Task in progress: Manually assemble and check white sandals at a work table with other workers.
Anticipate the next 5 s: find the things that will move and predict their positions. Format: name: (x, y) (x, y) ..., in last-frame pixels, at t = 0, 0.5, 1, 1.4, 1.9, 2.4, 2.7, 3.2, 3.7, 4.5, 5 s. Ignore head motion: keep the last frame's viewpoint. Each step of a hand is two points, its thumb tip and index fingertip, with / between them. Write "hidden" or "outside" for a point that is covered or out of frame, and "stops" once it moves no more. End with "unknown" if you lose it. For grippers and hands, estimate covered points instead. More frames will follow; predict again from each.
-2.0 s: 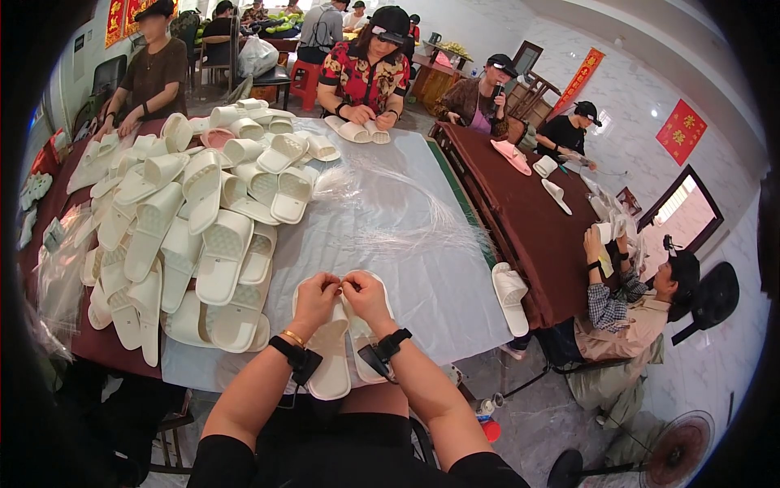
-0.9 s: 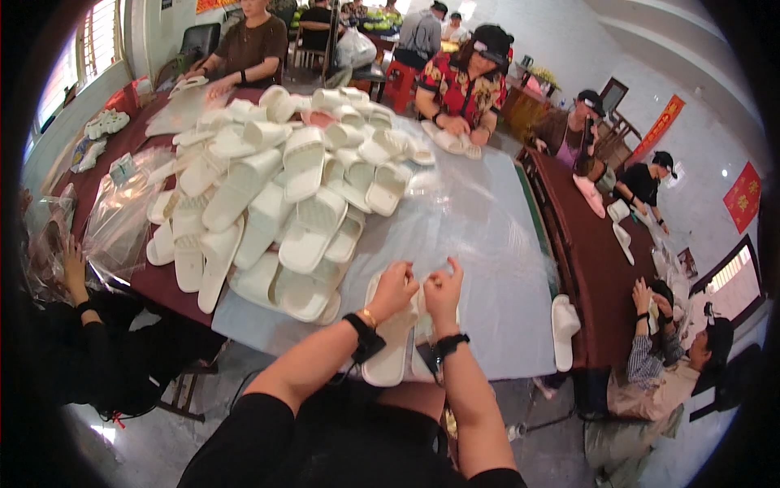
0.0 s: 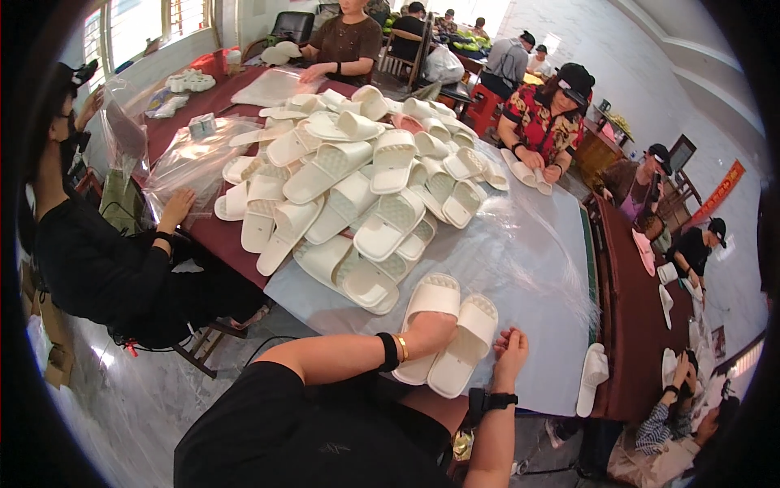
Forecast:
white slide sandal: (425, 325) (408, 243) hidden hidden hidden hidden hidden hidden hidden hidden hidden
white slide sandal: (464, 345) (462, 239) hidden hidden hidden hidden hidden hidden hidden hidden hidden
white slide sandal: (592, 378) (592, 378) (592, 378) (592, 378) (592, 378) (592, 378) (571, 369) (516, 358) (512, 358) (498, 366) (500, 364)
left hand: (456, 331)/(444, 330) (427, 202)/(414, 203) (397, 173)/(395, 163) (419, 327)/(421, 320) (423, 330)/(426, 325) (424, 333)/(426, 329) (422, 329)/(425, 325) (446, 335)/(452, 323) (496, 364)/(510, 335) (484, 386)/(488, 346) (485, 385)/(491, 346)
right hand: (517, 331)/(510, 329) (518, 336)/(513, 333) (511, 339)/(509, 336) (494, 332)/(492, 328) (527, 355)/(526, 350) (571, 380)/(578, 374) (550, 374)/(561, 366) (552, 415)/(554, 410) (465, 389)/(467, 389) (468, 285)/(471, 282) (461, 349)/(466, 345)

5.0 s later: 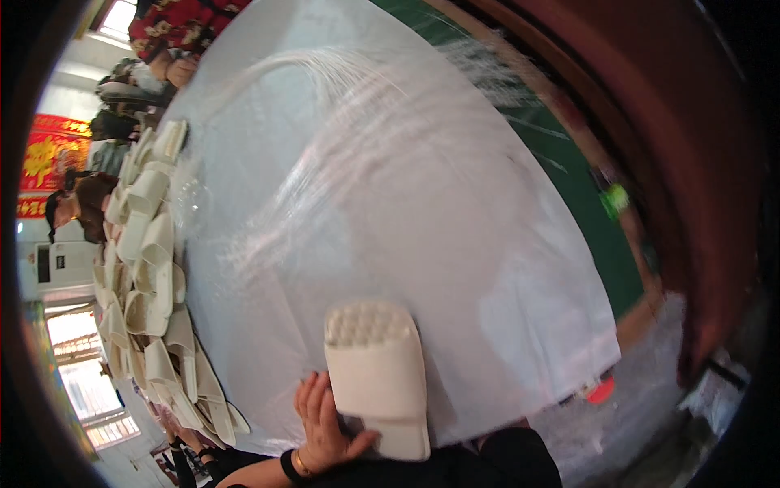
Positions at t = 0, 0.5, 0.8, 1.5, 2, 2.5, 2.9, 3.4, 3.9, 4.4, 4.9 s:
white slide sandal: (378, 384) (393, 369) (370, 377) (303, 393) (283, 389) (285, 397) (275, 405) stops
white slide sandal: hidden hidden (511, 456) (283, 446) (303, 399) stops
left hand: (378, 432)/(334, 384) (378, 390)/(339, 346) (331, 364)/(314, 334) (286, 391)/(261, 364) (270, 383)/(250, 362) (272, 391)/(253, 369) (267, 399)/(247, 377) (271, 405)/(251, 384) (273, 406)/(254, 386) (271, 405)/(255, 387) (254, 385)/(251, 360)
right hand: (422, 249)/(424, 238) (492, 359)/(491, 349) (517, 455)/(515, 443) (348, 424)/(341, 410) (358, 363)/(344, 329) (329, 250)/(320, 235) (335, 246)/(336, 238) (329, 246)/(329, 241) (323, 243)/(326, 238) (278, 243)/(289, 239) (282, 355)/(280, 351)

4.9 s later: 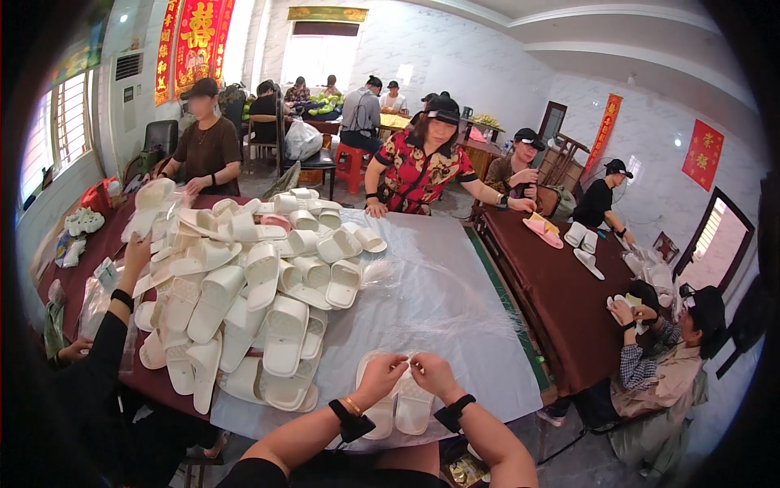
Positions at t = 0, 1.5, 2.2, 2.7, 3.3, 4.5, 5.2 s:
white slide sandal: (377, 396) (377, 396) (377, 396) (377, 396) (377, 396) (376, 391) (373, 416)
left hand: (405, 365)/(403, 357) (346, 382)/(350, 383) (361, 394)/(364, 396) (368, 394)/(367, 400) (369, 401)/(364, 393) (369, 400)/(369, 382) (350, 386)/(343, 385)
right hand: (413, 366)/(414, 363) (431, 381)/(426, 364) (415, 420)/(412, 412) (409, 457)/(414, 455) (409, 444)/(415, 445) (414, 408)/(417, 389) (428, 411)/(435, 396)

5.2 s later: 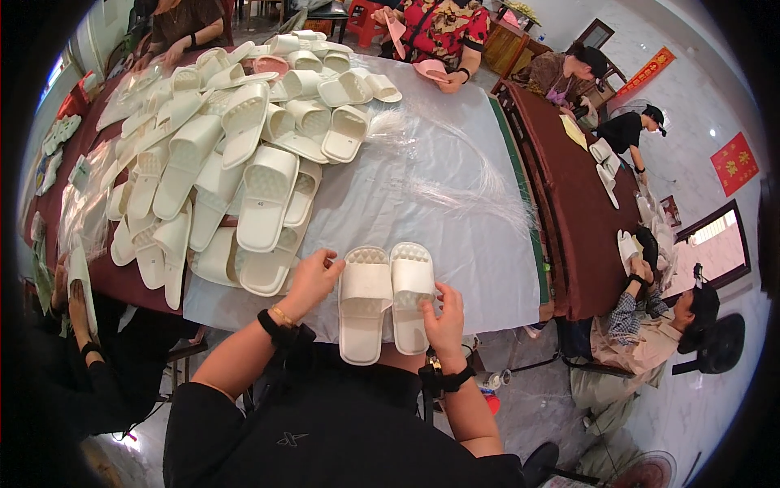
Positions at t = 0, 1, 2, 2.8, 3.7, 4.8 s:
white slide sandal: (412, 296) (411, 285) (412, 289) (401, 280) (400, 297) (398, 298)
left hand: (342, 263)/(334, 260) (358, 242)/(359, 239) (418, 238)/(415, 237) (386, 242)/(385, 237) (393, 254)/(385, 254) (401, 255)/(394, 251)
right hand: (426, 304)/(436, 286) (391, 314)/(403, 287) (406, 305)/(412, 289) (409, 243)/(405, 242) (395, 259)/(394, 256) (402, 262)/(402, 258)

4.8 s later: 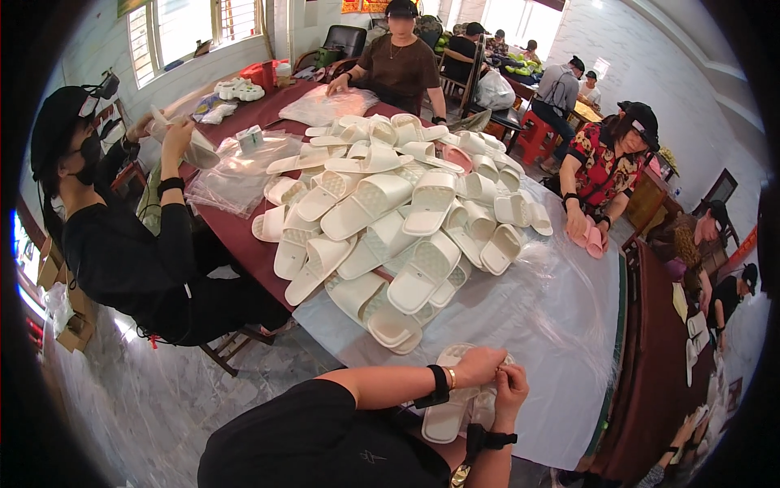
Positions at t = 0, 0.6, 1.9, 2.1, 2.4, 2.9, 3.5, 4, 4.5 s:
left hand: (501, 367)/(497, 362) (499, 368)/(499, 363) (494, 353)/(494, 354) (494, 352)/(493, 354) (494, 355)/(493, 357) (493, 352)/(492, 356) (493, 355)/(491, 358) (487, 360)/(485, 362) (495, 359)/(495, 354)

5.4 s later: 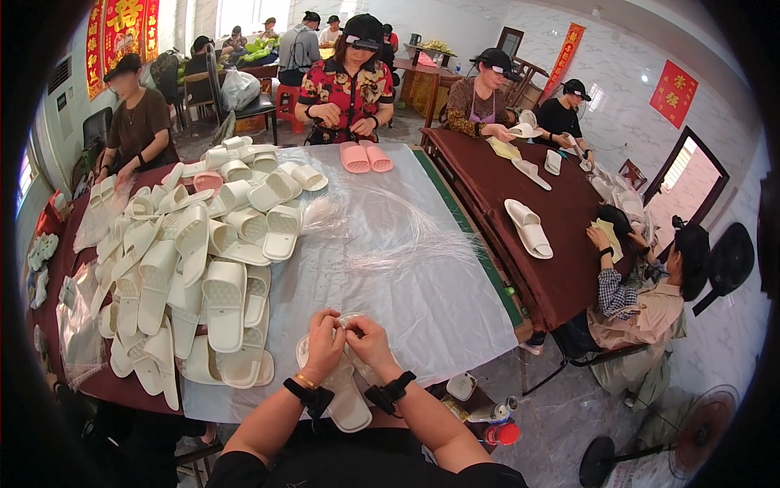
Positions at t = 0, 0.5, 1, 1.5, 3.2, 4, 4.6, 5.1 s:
white slide sandal: (341, 386) (341, 386) (307, 347) (309, 339) hidden hidden hidden hidden
white slide sandal: (528, 228) (528, 228) (528, 228) (528, 228) (528, 228) (514, 226) (319, 351) (233, 398)
left hand: (341, 328)/(339, 326) (330, 346)/(327, 349) (345, 354)/(328, 353) (339, 341)/(331, 342) (317, 394)/(314, 386) (333, 392)/(329, 384) (374, 377)/(361, 348) (322, 378)/(307, 351)
right hand: (348, 331)/(348, 327) (392, 316)/(395, 309) (394, 335)/(389, 342) (397, 332)/(392, 338) (537, 258)/(536, 258) (546, 245)/(542, 252) (436, 321)/(423, 319) (373, 363)/(363, 349)

